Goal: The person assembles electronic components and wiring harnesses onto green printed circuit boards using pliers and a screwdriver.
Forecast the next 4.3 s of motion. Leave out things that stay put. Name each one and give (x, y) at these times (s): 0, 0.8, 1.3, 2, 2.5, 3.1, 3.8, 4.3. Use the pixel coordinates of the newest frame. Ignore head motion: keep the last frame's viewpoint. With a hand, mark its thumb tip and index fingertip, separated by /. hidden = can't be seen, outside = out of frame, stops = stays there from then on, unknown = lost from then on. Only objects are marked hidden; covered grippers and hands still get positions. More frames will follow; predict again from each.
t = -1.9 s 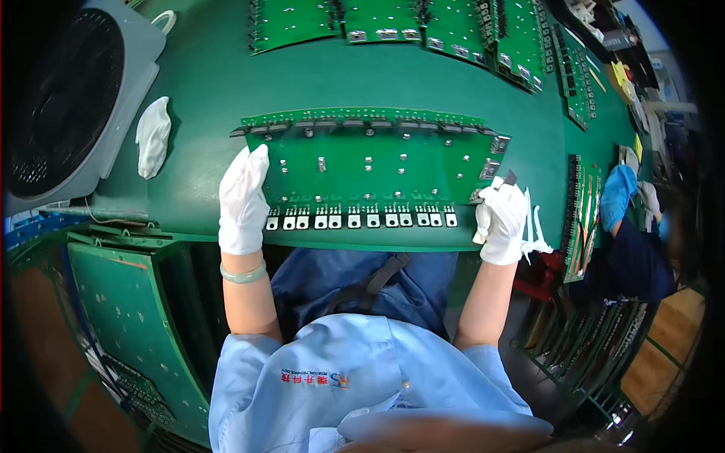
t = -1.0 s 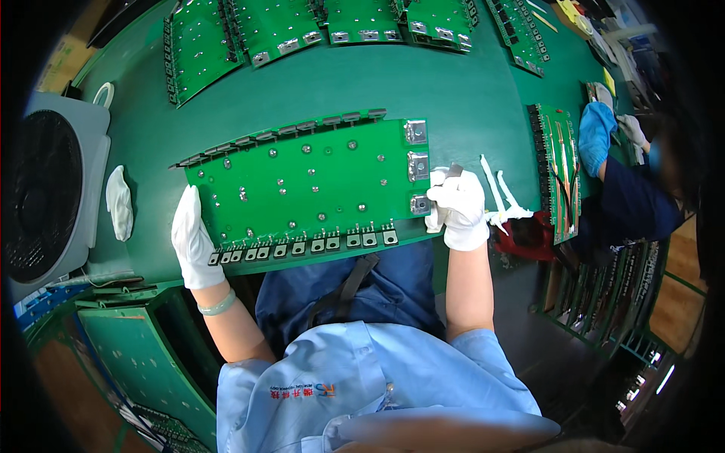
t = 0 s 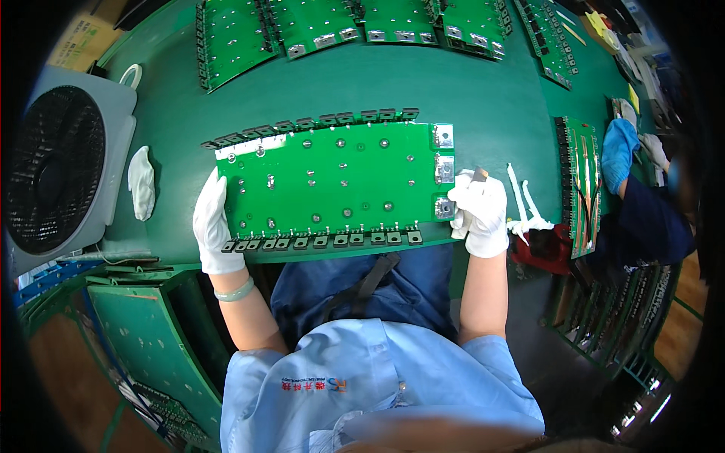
green circuit board with copper strips and wires: (331, 182) (323, 181) (324, 191) (333, 188) (347, 195) (347, 197) (355, 200) (356, 203)
small blade with taped handle: (478, 180) (476, 177) (479, 177) (469, 156) (485, 158) (485, 157) (490, 159) (493, 165)
left hand: (216, 184)/(229, 161) (215, 188)/(228, 165) (213, 203)/(223, 164) (222, 181)/(229, 172) (226, 196)/(249, 191) (225, 201)/(251, 204) (243, 212)/(251, 208) (247, 222)/(247, 214)
right hand: (454, 193)/(453, 190) (456, 185)/(456, 184) (456, 184)/(455, 184) (451, 153)/(446, 146) (468, 156)/(465, 145) (469, 156)/(465, 145) (475, 158)/(470, 146) (478, 164)/(469, 153)

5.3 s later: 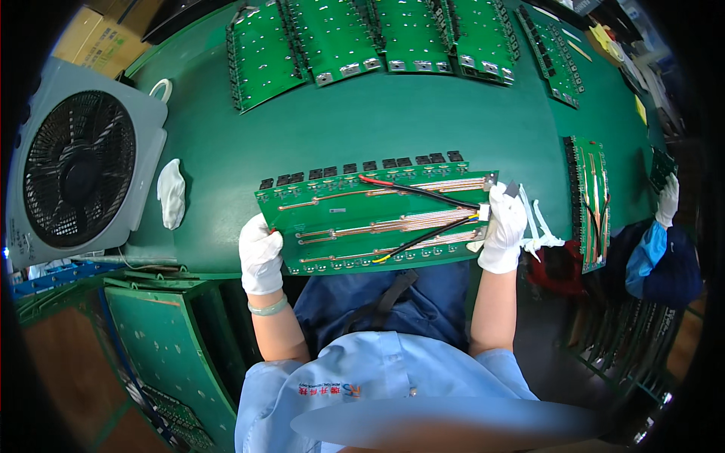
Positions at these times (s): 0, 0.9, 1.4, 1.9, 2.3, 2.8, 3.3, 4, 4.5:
green circuit board with copper strips and wires: (379, 221) (380, 215) (379, 215) (377, 204) (365, 201) (339, 208) (341, 206) (348, 217) (333, 214)
small blade with taped handle: (510, 195) (506, 195) (506, 195) (488, 181) (473, 250) (461, 269) (409, 304) (418, 287) (405, 289)
left hand: (279, 237)/(284, 211) (270, 223)/(281, 199) (270, 222)/(279, 201) (284, 197)/(290, 184) (333, 270)/(322, 241) (328, 262)/(277, 225) (358, 313)/(353, 299) (337, 340)/(354, 326) (323, 334)/(339, 316)
right hand: (495, 191)/(489, 180) (489, 193)/(485, 185) (490, 193)/(487, 184) (473, 177)/(470, 165) (465, 208)/(472, 184) (449, 268)/(450, 240) (390, 307)/(403, 294) (418, 296)/(419, 272) (409, 300)/(413, 282)

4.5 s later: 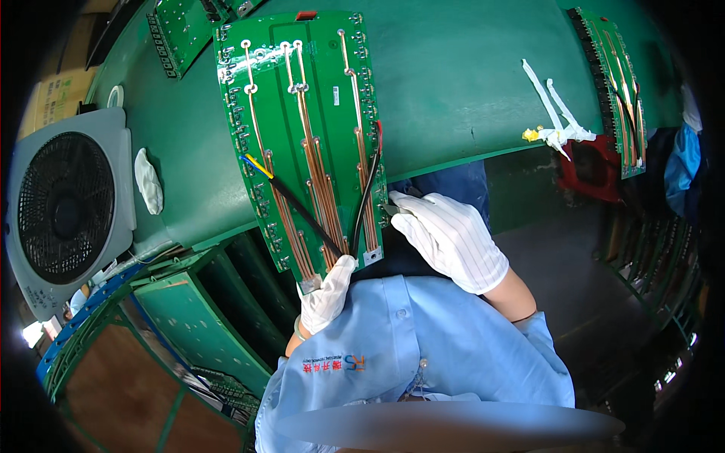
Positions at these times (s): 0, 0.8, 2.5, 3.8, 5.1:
green circuit board with copper strips and wires: (308, 142) (307, 141) (310, 134) (335, 149) (344, 147)
small blade with taped handle: (397, 211) (397, 211) (541, 185) (538, 174) (422, 206)
left hand: (327, 276)/(337, 253) (334, 280)/(339, 256) (325, 242)/(309, 233) (294, 250)/(291, 222) (305, 243)/(298, 215)
right hand: (404, 224)/(406, 200) (404, 222)/(406, 202) (550, 175)/(542, 173) (543, 155)/(531, 162) (423, 214)/(413, 187)

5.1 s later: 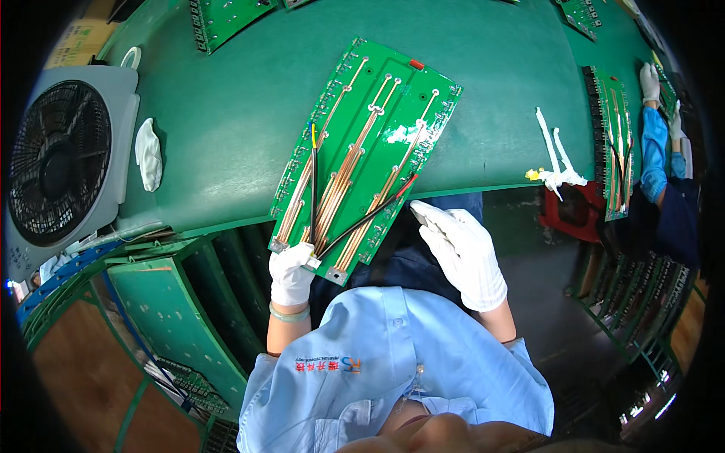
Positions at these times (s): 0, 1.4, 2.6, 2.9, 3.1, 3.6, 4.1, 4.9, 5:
small blade with taped handle: (431, 225) (421, 225) (445, 201) (440, 195) (442, 197) (444, 200) (445, 201) (470, 206) (458, 206)
left hand: (304, 247)/(300, 218) (316, 259)/(297, 217) (323, 252)/(313, 224) (329, 256)/(318, 220) (332, 263)/(320, 233) (328, 265)/(329, 263) (325, 270)/(324, 259) stops
right hand: (429, 233)/(425, 206) (417, 240)/(423, 206) (435, 215)/(448, 187) (429, 210)/(444, 178) (430, 212)/(446, 182) (429, 208)/(445, 183) (430, 207)/(442, 184) (461, 213)/(461, 187) (448, 215)/(445, 190)

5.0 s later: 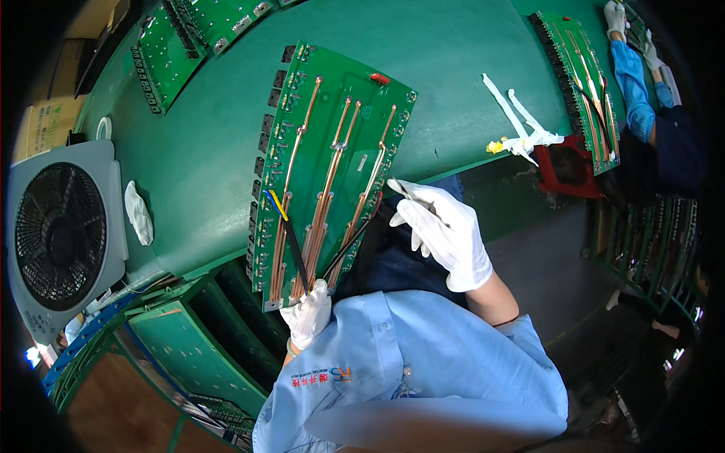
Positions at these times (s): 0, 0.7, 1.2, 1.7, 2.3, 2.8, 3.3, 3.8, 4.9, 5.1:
green circuit board with copper strips and wires: (328, 176) (337, 180) (339, 184) (317, 173) (305, 162) (302, 162) (314, 177) (318, 175) stops
small blade with taped handle: (417, 200) (410, 195) (412, 195) (461, 192) (502, 191) (499, 187) (453, 186) (436, 173) (441, 184) (436, 185)
left hand: (311, 287)/(315, 281) (319, 292)/(321, 286) (322, 298)/(325, 287) (295, 271)/(286, 260) (242, 255)/(255, 224) (277, 258)/(262, 235) (256, 260)/(248, 227) (262, 258)/(255, 227) stops
right hand: (408, 212)/(402, 187) (405, 208)/(402, 186) (408, 206)/(405, 190) (460, 197)/(448, 184) (508, 173)/(495, 171) (504, 175)/(489, 171) (442, 198)/(447, 163) (417, 179)/(419, 147) (428, 199)/(439, 146) (429, 195)/(438, 148)

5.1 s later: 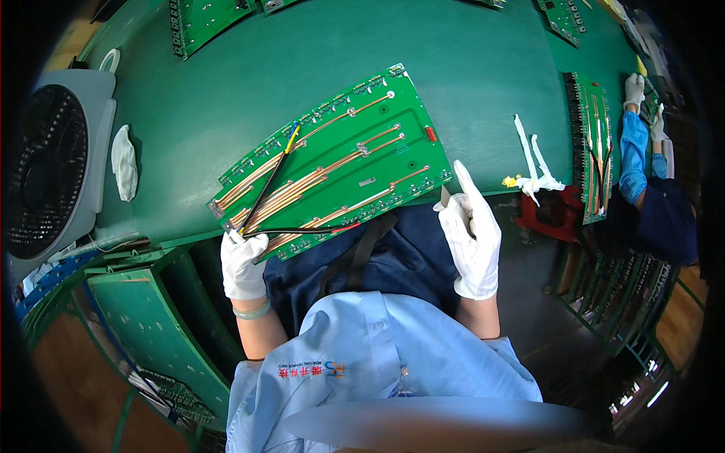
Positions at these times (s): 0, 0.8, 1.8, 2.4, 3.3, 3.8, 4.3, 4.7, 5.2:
green circuit board with copper strips and wires: (334, 168) (332, 176) (328, 184) (328, 182) (325, 182) (319, 179) (314, 174) (312, 170) (326, 144)
small blade with taped handle: (452, 204) (428, 221) (430, 224) (453, 208) (428, 220) (464, 223) (502, 213) (504, 219) (496, 220)
left hand: (258, 239)/(252, 204) (251, 256)/(240, 227) (260, 268)/(230, 247) (265, 267)/(226, 243) (266, 268)/(224, 241) (257, 259)/(224, 238) (240, 261)/(224, 234) (236, 255)/(219, 227) (241, 203)/(215, 166)
right hand: (442, 211)/(463, 171) (420, 231)/(436, 218) (420, 234)/(435, 213) (440, 214)/(455, 199) (422, 230)/(432, 212) (459, 225)/(457, 214) (514, 203)/(499, 204) (517, 209)/(494, 204) (513, 211)/(489, 201)

